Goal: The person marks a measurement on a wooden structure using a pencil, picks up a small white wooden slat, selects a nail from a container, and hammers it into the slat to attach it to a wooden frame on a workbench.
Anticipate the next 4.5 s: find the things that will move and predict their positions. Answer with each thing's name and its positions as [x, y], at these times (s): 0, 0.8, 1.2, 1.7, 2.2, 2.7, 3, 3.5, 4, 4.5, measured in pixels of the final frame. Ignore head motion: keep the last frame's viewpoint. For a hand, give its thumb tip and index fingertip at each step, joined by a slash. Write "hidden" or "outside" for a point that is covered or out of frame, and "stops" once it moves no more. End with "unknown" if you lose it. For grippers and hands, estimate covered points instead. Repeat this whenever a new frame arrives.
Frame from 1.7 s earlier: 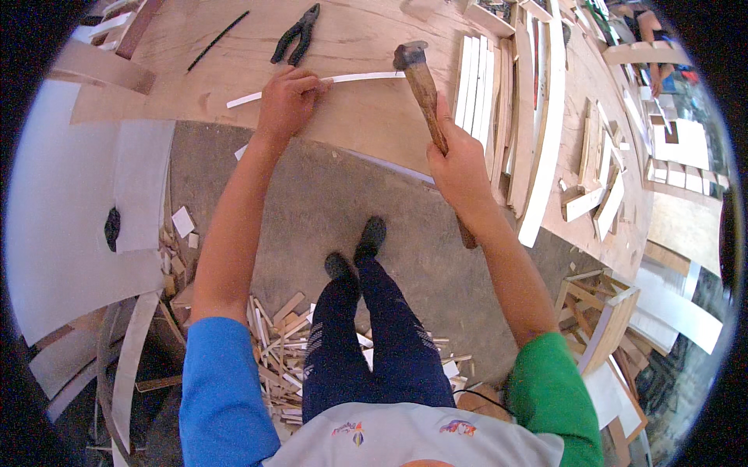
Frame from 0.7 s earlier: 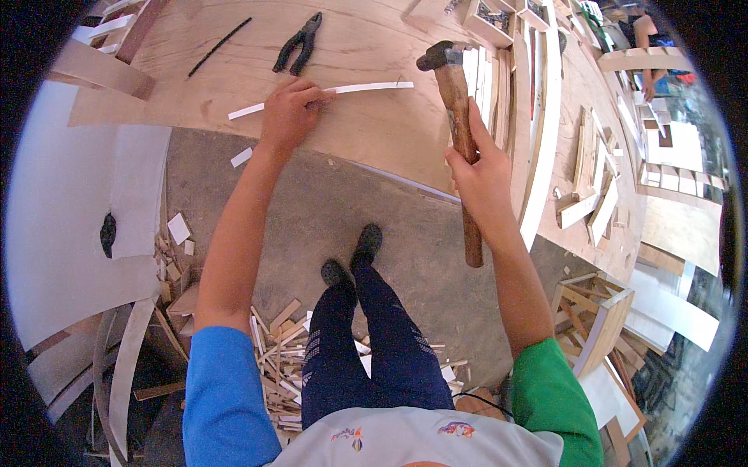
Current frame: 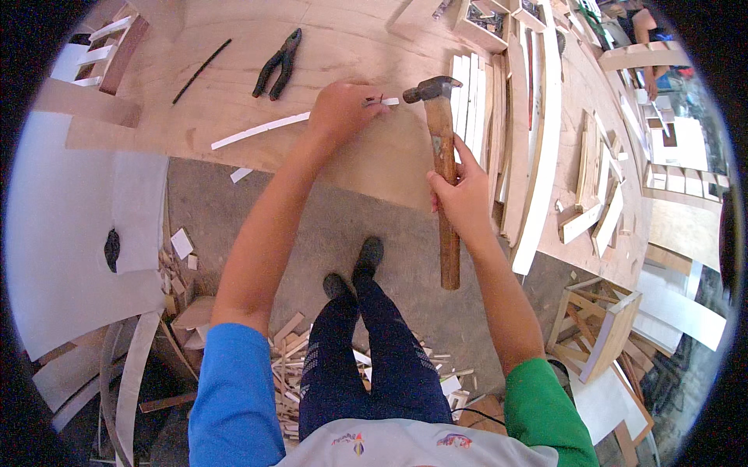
claw hammer with wooden handle: [444, 166] [459, 138] [447, 146] [472, 136] [463, 146] [495, 124] [480, 133] [484, 149] [469, 197] [446, 203]
thin white wooden slat: [304, 117] [303, 118] [303, 117] [303, 119] [303, 121] [304, 119] [303, 120] [300, 125] [300, 127] [294, 142]
left hand: [386, 110]/[379, 97] [382, 106]/[377, 97] [383, 106]/[376, 99] [356, 123]/[358, 107] [351, 124]/[349, 118] [350, 126]/[349, 117] [348, 125]/[347, 117] [345, 130]/[348, 123] [342, 144]/[350, 133] [346, 149]/[359, 137]
right hand: [433, 176]/[452, 137] [444, 145]/[454, 101] [432, 152]/[442, 112] [456, 143]/[457, 109] [458, 154]/[449, 114] [477, 144]/[467, 107] [470, 154]/[460, 117] [475, 163]/[465, 123] [461, 215]/[466, 171] [442, 226]/[449, 173]

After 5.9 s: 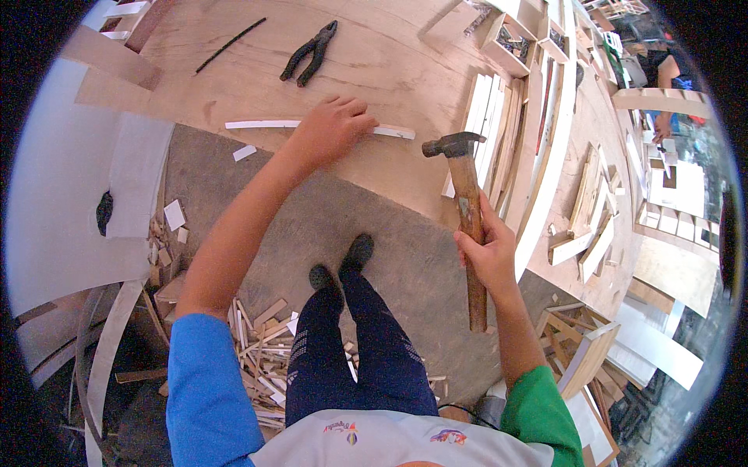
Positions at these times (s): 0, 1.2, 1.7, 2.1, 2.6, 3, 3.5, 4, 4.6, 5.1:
claw hammer with wooden handle: [471, 217] [454, 195] [455, 201] [452, 194] [444, 198] [457, 190] [451, 192] [456, 186] [447, 197] [450, 194]
left hand: [359, 132]/[369, 126] [398, 135]/[396, 127] [400, 136]/[398, 127] [393, 134]/[392, 124] [396, 133]/[394, 123] [398, 133]/[395, 124] [397, 130]/[395, 123] [395, 129]/[392, 121] [396, 134]/[395, 125] [390, 120]/[393, 112]
right hand: [458, 235]/[476, 189] [447, 205]/[463, 157] [446, 214]/[466, 166] [444, 206]/[462, 157] stops

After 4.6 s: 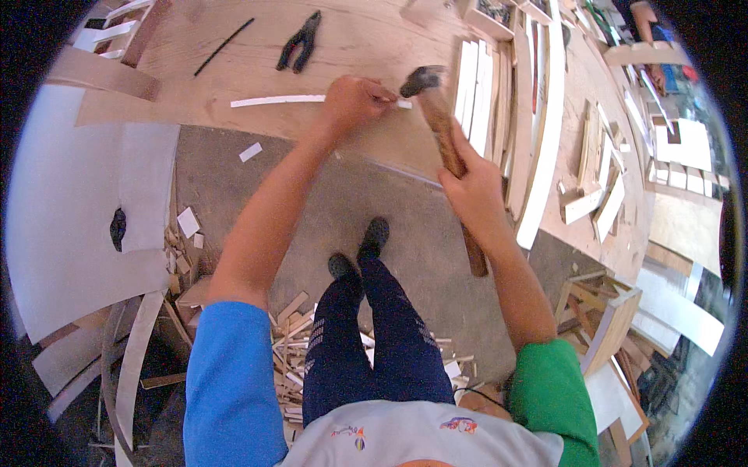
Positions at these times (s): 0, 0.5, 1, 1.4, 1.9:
claw hammer with wooden handle: [450, 156] [453, 154] [443, 160] [449, 147] [459, 130]
left hand: [394, 106]/[393, 98] [387, 93]/[389, 86] [348, 94]/[335, 91] [348, 95]/[331, 95] [347, 95]/[329, 96]
right hand: [447, 166]/[460, 117] [445, 167]/[460, 118] [436, 173]/[452, 124] [444, 159]/[462, 104] [447, 151]/[471, 96]

